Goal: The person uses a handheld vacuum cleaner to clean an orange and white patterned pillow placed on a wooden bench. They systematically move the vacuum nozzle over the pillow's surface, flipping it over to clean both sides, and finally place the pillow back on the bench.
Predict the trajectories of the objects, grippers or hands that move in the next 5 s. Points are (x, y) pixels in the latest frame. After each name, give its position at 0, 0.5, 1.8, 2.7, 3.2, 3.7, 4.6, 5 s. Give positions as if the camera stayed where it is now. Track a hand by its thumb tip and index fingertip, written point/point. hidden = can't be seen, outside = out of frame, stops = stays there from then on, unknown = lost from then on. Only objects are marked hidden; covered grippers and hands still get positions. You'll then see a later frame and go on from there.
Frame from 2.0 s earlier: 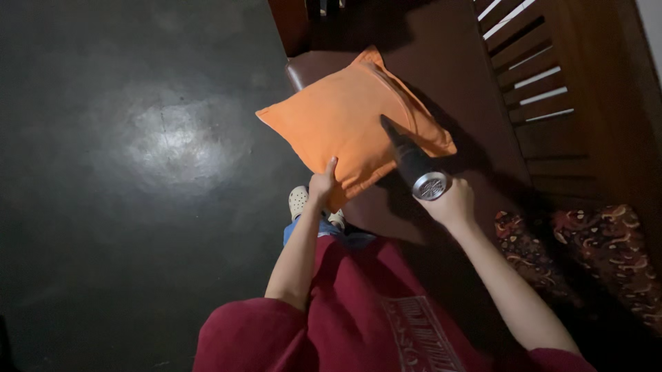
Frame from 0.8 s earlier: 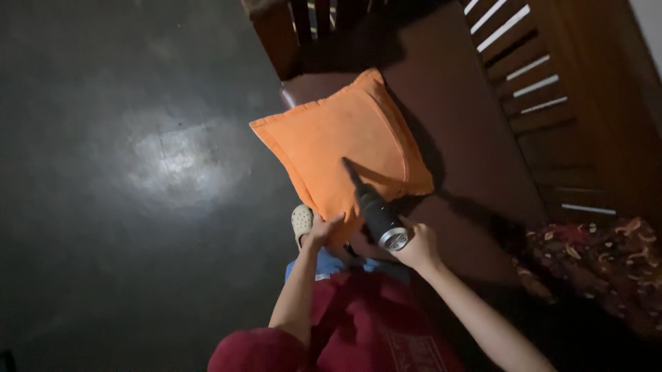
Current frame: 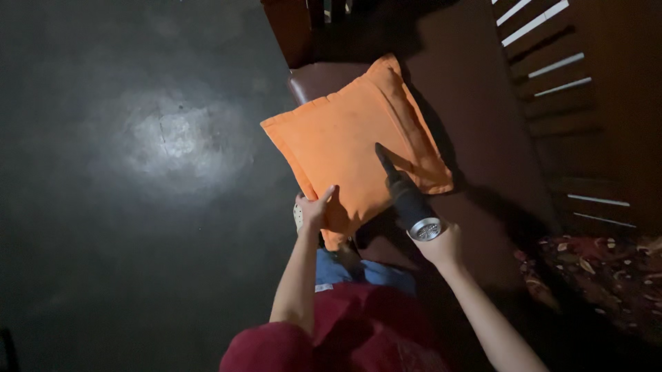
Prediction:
orange pillow: (357, 151) (354, 147) (357, 157) (369, 162) (370, 163) (362, 157) (369, 159) (368, 160)
black and silver handheld vacuum: (409, 202) (399, 197) (373, 192) (396, 195) (412, 182) (407, 187) (389, 155) (406, 149)
left hand: (331, 189)/(304, 192) (335, 178)/(307, 179) (340, 185)/(315, 179) (311, 144)/(308, 142) (307, 134)/(310, 135) (295, 146)/(303, 143) (303, 153)/(312, 150) (303, 152)/(313, 147)
right hand: (408, 229)/(422, 225) (403, 226)/(416, 220) (375, 219)/(388, 210) (391, 223)/(411, 217) (406, 211)/(425, 212) (402, 218)/(421, 216) (395, 188)/(411, 174) (407, 185)/(425, 173)

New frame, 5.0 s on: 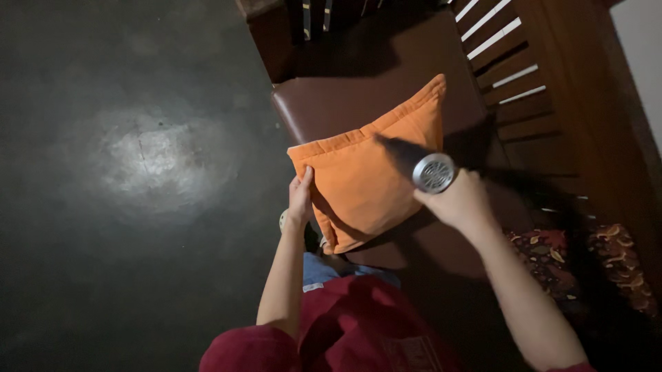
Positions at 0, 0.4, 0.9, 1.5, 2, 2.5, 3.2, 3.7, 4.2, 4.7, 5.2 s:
orange pillow: (370, 174) (372, 172) (372, 175) (370, 172) (367, 169) (366, 170) (368, 166) (369, 168) (367, 172) (362, 167) (363, 162)
black and silver handheld vacuum: (414, 161) (409, 169) (379, 186) (390, 182) (395, 191) (386, 204) (364, 225) (372, 222) (384, 214) (382, 196) (375, 196)
left hand: (307, 168)/(316, 163) (306, 153)/(318, 151) (302, 159)/(319, 157) (302, 156)/(319, 154) (300, 152)/(315, 157) (296, 154)/(313, 151) (293, 152)/(312, 150) (318, 163)/(314, 154) (317, 167)/(311, 159) (324, 174)/(314, 163) (326, 192)/(324, 184)
right hand: (416, 196)/(432, 184) (414, 201)/(430, 190) (388, 219)/(407, 195) (394, 215)/(410, 205) (398, 222)/(411, 213) (390, 235)/(410, 233) (373, 251)/(384, 229) (383, 248)/(391, 228) (390, 239)/(401, 224) (385, 219)/(399, 214) (374, 220)/(392, 216)

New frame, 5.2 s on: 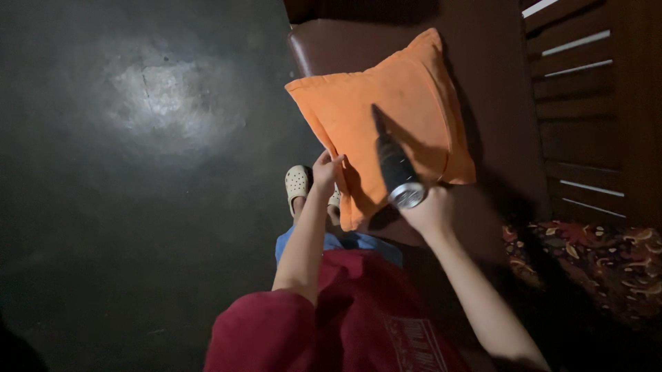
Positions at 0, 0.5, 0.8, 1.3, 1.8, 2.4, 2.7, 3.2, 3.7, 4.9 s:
orange pillow: (385, 126) (385, 126) (387, 127) (383, 128) (385, 127) (386, 125) (391, 125) (394, 118) (391, 108) (392, 103)
black and silver handheld vacuum: (396, 168) (397, 169) (376, 185) (404, 191) (408, 197) (415, 190) (402, 191) (420, 166) (422, 142) (428, 156)
left hand: (342, 156)/(341, 147) (335, 167)/(326, 159) (333, 169)/(334, 156) (331, 165)/(334, 151) (330, 162)/(312, 155) (370, 198)/(371, 191) (376, 187)/(377, 187) (377, 175)/(375, 179) (377, 163)/(374, 165) (375, 154)/(372, 155)
right hand: (392, 194)/(412, 192) (395, 191)/(409, 186) (383, 209)/(395, 189) (403, 216)/(417, 201) (407, 221)/(421, 210) (407, 214)/(423, 218) (402, 219)/(420, 214) (417, 193)/(436, 184) (422, 172)/(440, 168) (430, 188)/(446, 176)

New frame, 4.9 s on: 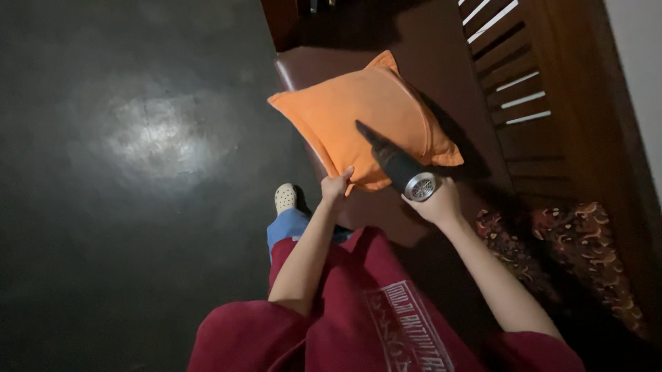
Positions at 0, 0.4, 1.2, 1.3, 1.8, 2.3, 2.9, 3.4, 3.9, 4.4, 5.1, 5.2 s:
orange pillow: (364, 122) (366, 118) (364, 109) (364, 107) (370, 103) (377, 98) (381, 89) (376, 90) (388, 81) (381, 89) (378, 95) (379, 95)
black and silver handheld vacuum: (398, 165) (409, 156) (418, 167) (403, 174) (401, 171) (417, 163) (426, 162) (406, 173) (413, 170) (408, 180) (409, 188) (406, 190)
left hand: (351, 169)/(348, 171) (350, 160)/(347, 168) (344, 144)/(341, 148) (344, 142)/(341, 149) (340, 134)/(339, 140) (344, 127)/(347, 130) (340, 119)/(342, 124) (329, 120)/(331, 128) (348, 132)/(349, 118) (349, 140)/(347, 129) (349, 156)/(350, 137) (352, 157)/(352, 137)
right hand: (403, 195)/(416, 183) (410, 185)/(427, 174) (418, 195)/(436, 183) (407, 206)/(424, 192) (404, 202)/(423, 192) (416, 196)/(433, 189) (422, 196)/(435, 192) (408, 205)/(428, 185) (416, 202)/(426, 182) (416, 212)/(420, 195) (420, 218)/(427, 200) (418, 222)/(423, 201)

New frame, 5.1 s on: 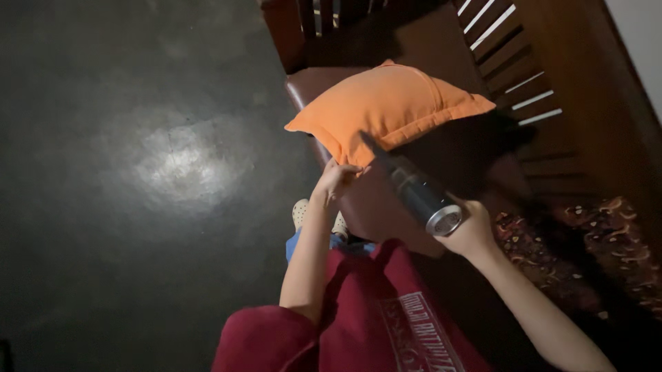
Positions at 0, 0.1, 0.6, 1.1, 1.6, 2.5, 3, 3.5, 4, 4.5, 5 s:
orange pillow: (383, 110) (383, 109) (379, 126) (380, 133) (397, 166) (397, 181) (389, 175) (384, 175) (385, 175) (389, 176) (392, 179)
black and silver handheld vacuum: (418, 196) (415, 199) (407, 214) (398, 229) (390, 201) (400, 179) (389, 186) (386, 186) (400, 193) (400, 179) (402, 168)
left hand: (358, 170)/(357, 151) (360, 171)/(359, 151) (371, 200)/(370, 173) (371, 208)/(362, 183) (348, 227)/(343, 225) (327, 185)/(333, 184) (321, 193)/(327, 190) (318, 194)/(325, 192) (317, 192)/(319, 189) (319, 197)/(321, 196) (347, 196)/(309, 191)
right hand: (431, 226)/(437, 208) (429, 230)/(433, 209) (418, 241)/(426, 222) (415, 252)/(419, 222) (411, 217)/(411, 204) (420, 200)/(425, 185) (410, 204)/(415, 187) (407, 207)/(408, 189) (418, 213)/(424, 196) (419, 197)/(418, 178) (420, 187)/(426, 172)

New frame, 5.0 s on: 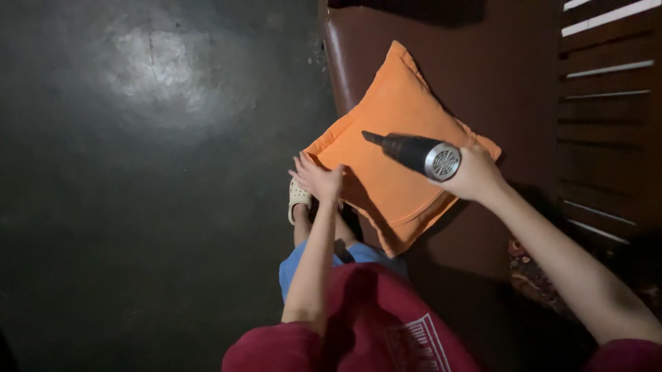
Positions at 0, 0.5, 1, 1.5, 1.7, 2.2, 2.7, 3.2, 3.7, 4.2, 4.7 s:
orange pillow: (398, 153) (386, 158) stops
black and silver handheld vacuum: (415, 153) (424, 124) (428, 120) (415, 126) (408, 127) (392, 117) (415, 101) (422, 113) (442, 114) (436, 128) (501, 126)
left hand: (344, 163)/(303, 150) (404, 200)/(367, 151) (403, 201)/(369, 153) (400, 198)/(369, 153) (397, 198)/(369, 152) (402, 198)/(366, 152) (401, 198)/(361, 152) (397, 197)/(355, 150) (395, 194)/(349, 150) (392, 194)/(345, 148) (374, 169)/(345, 132)
right hand: (430, 180)/(441, 163) (431, 153)/(461, 141) (438, 145)/(459, 131) (424, 150)/(454, 142) (426, 152)/(448, 138) (406, 140)/(425, 134) (419, 128)/(445, 120) (433, 144)/(451, 132) (449, 148)/(470, 135) (444, 159)/(460, 156) (481, 155)/(505, 149)

